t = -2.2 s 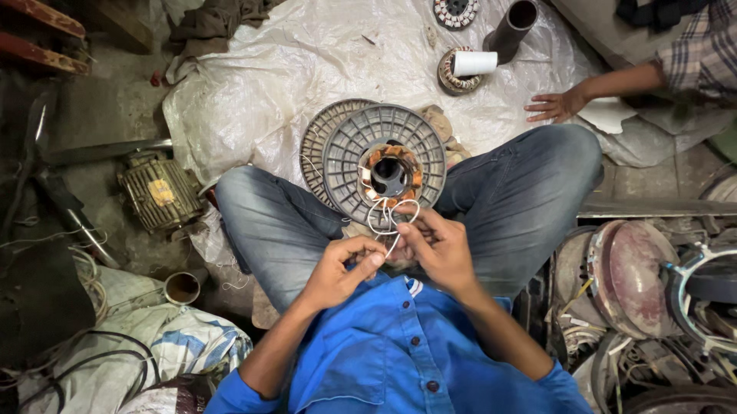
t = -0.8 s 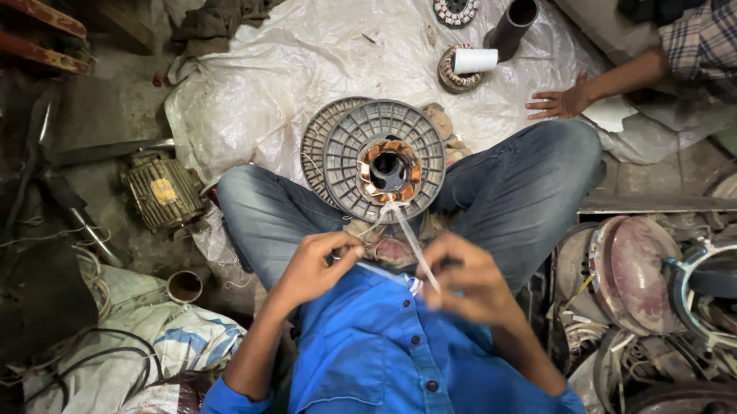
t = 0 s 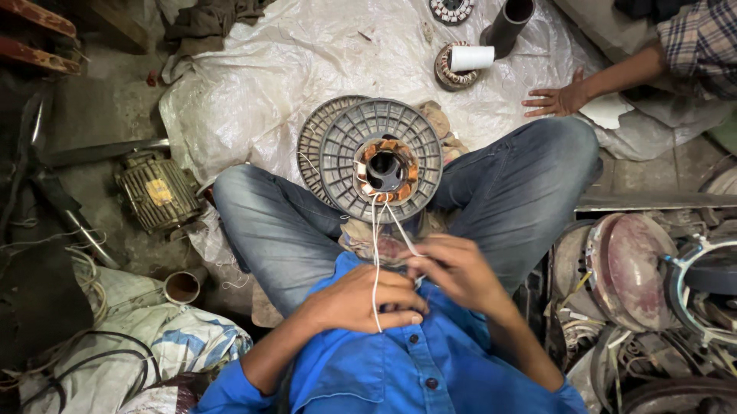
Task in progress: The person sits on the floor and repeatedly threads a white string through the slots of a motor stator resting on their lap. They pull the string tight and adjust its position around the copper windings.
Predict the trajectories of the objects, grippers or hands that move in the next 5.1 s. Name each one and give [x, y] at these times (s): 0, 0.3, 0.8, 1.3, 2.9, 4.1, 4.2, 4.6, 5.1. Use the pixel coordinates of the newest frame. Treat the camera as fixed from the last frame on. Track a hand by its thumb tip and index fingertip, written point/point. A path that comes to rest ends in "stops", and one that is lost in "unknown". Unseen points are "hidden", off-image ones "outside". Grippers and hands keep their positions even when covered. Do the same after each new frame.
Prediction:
white string: [378, 247] [461, 205] [476, 184] [461, 193] [493, 188] [507, 208] [508, 210] [520, 205] [519, 213]
left hand: [416, 326]/[421, 314] [350, 240]/[376, 235] [366, 234]/[382, 237] [367, 205]/[377, 186] [383, 207]/[385, 192] [382, 205]/[379, 186] stops
right hand: [418, 261]/[411, 253] [614, 218]/[590, 218] [385, 240]/[382, 214] [395, 215]/[399, 210] [391, 181]/[394, 171] unknown

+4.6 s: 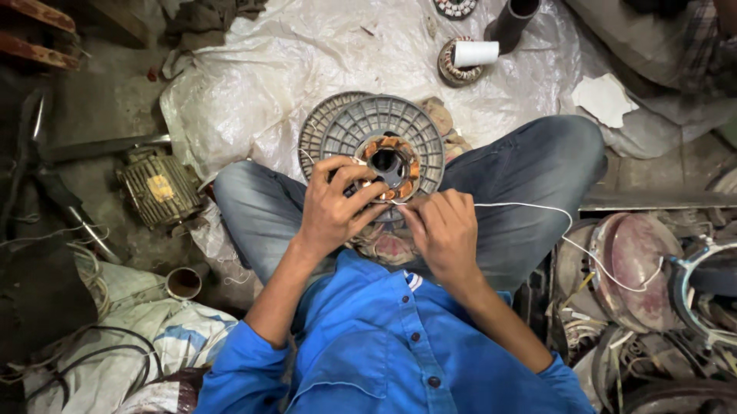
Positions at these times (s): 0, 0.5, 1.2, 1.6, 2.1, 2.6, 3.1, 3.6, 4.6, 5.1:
white string: [524, 205] [523, 213] [510, 229] [527, 232] [506, 235] [438, 217] [498, 201] [490, 228] [384, 214] [384, 210]
left hand: [384, 204]/[381, 186] [383, 205]/[383, 185] [382, 204]/[387, 186] [379, 211]/[393, 194] [385, 208]/[387, 191] [398, 245]/[400, 235] [402, 251]/[390, 221] [400, 285]/[405, 272] [373, 211]/[369, 199] [366, 212]/[363, 202]
right hand: [399, 211]/[410, 203] [398, 221]/[406, 211] [390, 256]/[392, 258] [375, 269]/[378, 266] [369, 286]/[372, 273] [467, 204]/[466, 185] [428, 289]/[434, 204] [595, 166]/[599, 155] [419, 217]/[421, 205] [438, 211]/[445, 198]

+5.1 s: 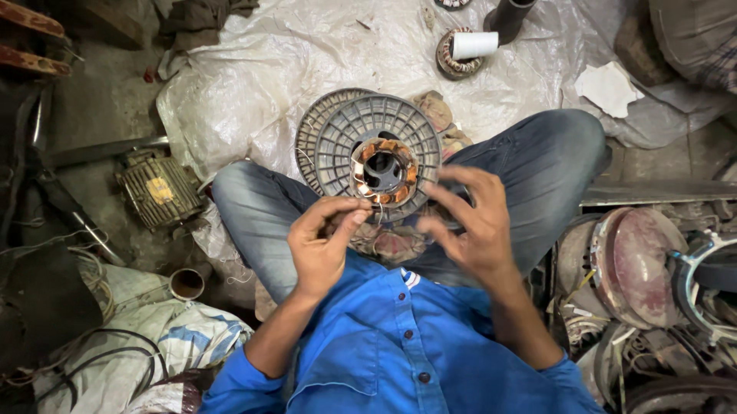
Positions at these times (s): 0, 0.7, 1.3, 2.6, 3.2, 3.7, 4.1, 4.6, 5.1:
white string: [379, 214] [381, 215] [377, 214] [382, 247] [405, 261] [368, 237] [424, 235] [494, 241] [505, 201]
left hand: [361, 216]/[358, 206] [374, 218]/[373, 207] [376, 212]/[371, 192] [390, 288]/[394, 274] [374, 304]/[395, 301] [328, 283]/[346, 300] [336, 276]/[353, 278] [379, 255]/[368, 248] [382, 231]/[379, 225]
right hand: [434, 213]/[440, 201] [425, 199]/[424, 193] [402, 181]/[399, 174] [385, 369]/[365, 360] [462, 197]/[483, 165] [371, 255]/[359, 242] [465, 275]/[457, 264] [725, 252]/[713, 248] [390, 234]/[387, 216]

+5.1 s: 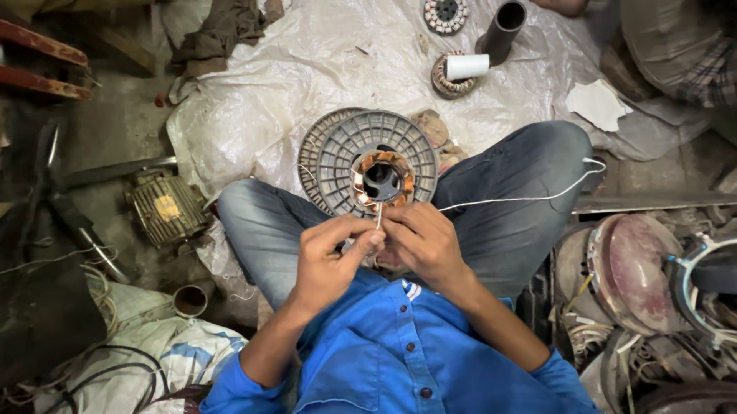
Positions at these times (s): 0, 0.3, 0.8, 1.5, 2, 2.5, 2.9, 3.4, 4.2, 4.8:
white string: [495, 201] [482, 202] [478, 198] [488, 198] [500, 231] [508, 236] [482, 229] [483, 231] [485, 226] [498, 218]
motor stator with copper windings: [382, 182] [382, 182] [379, 176] [383, 175] [380, 176] [383, 180] [377, 174] [378, 171] [369, 172] [371, 172]
left hand: [378, 232]/[375, 227] [364, 190]/[360, 164] [376, 213]/[371, 194] [386, 222]/[380, 198] [381, 216]/[376, 195] [384, 218]/[379, 199] [378, 211]/[375, 194] [375, 208]/[374, 191] [371, 208]/[367, 191] [385, 245]/[386, 236]
right hand: [386, 237]/[383, 219] [391, 219]/[390, 210] [385, 200]/[387, 187] [391, 188]/[400, 176] [520, 238]/[532, 221] [406, 239]/[417, 213] [386, 241]/[384, 230] [378, 244]/[377, 240] [392, 250]/[393, 237] [689, 171]/[678, 149]

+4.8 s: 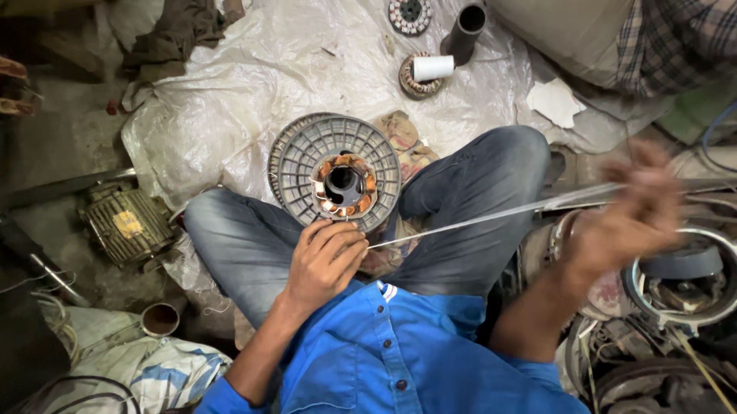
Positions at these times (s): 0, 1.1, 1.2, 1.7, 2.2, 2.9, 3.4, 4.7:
white string: [472, 222] [428, 259] [433, 278] [353, 224] [351, 217] [347, 216] [345, 224] [325, 262]
left hand: [365, 253]/[365, 244] [400, 297]/[400, 287] [406, 304]/[405, 289] [360, 237]/[354, 231] [347, 228]/[352, 225] [350, 221]/[342, 226] [344, 221]/[336, 224] [371, 302]/[371, 295]
right hand: [641, 172]/[631, 152] [504, 173]/[516, 150] [499, 168]/[506, 146] [373, 232]/[373, 218] [385, 212]/[386, 207] [376, 180]/[376, 175] [366, 186]/[366, 180] [384, 271]/[363, 256]

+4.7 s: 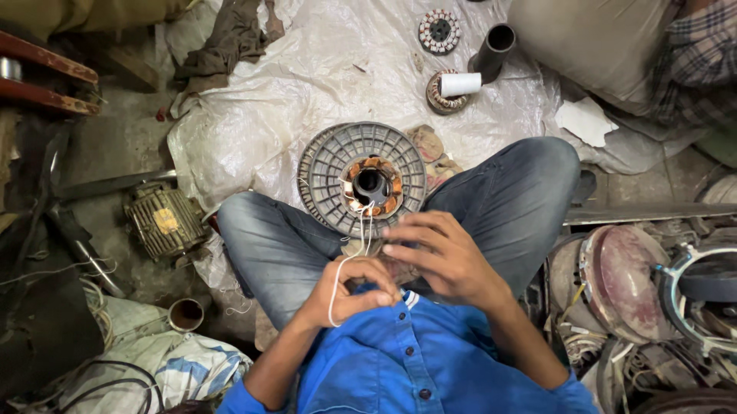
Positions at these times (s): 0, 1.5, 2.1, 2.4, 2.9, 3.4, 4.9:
white string: [348, 259] [447, 201] [377, 178] [373, 179] [371, 178] [376, 182] [482, 216]
left hand: [391, 300]/[391, 293] [316, 212]/[333, 235] [373, 225]/[368, 210] [377, 225]/[370, 213] [374, 226]/[376, 209] [376, 225]/[373, 208] [366, 227]/[370, 203]
right hand: [405, 269]/[385, 253] [387, 241]/[380, 226] [390, 224]/[392, 217] [383, 212]/[386, 201] [382, 199]/[384, 187] [404, 223]/[408, 210] [384, 258]/[378, 248]

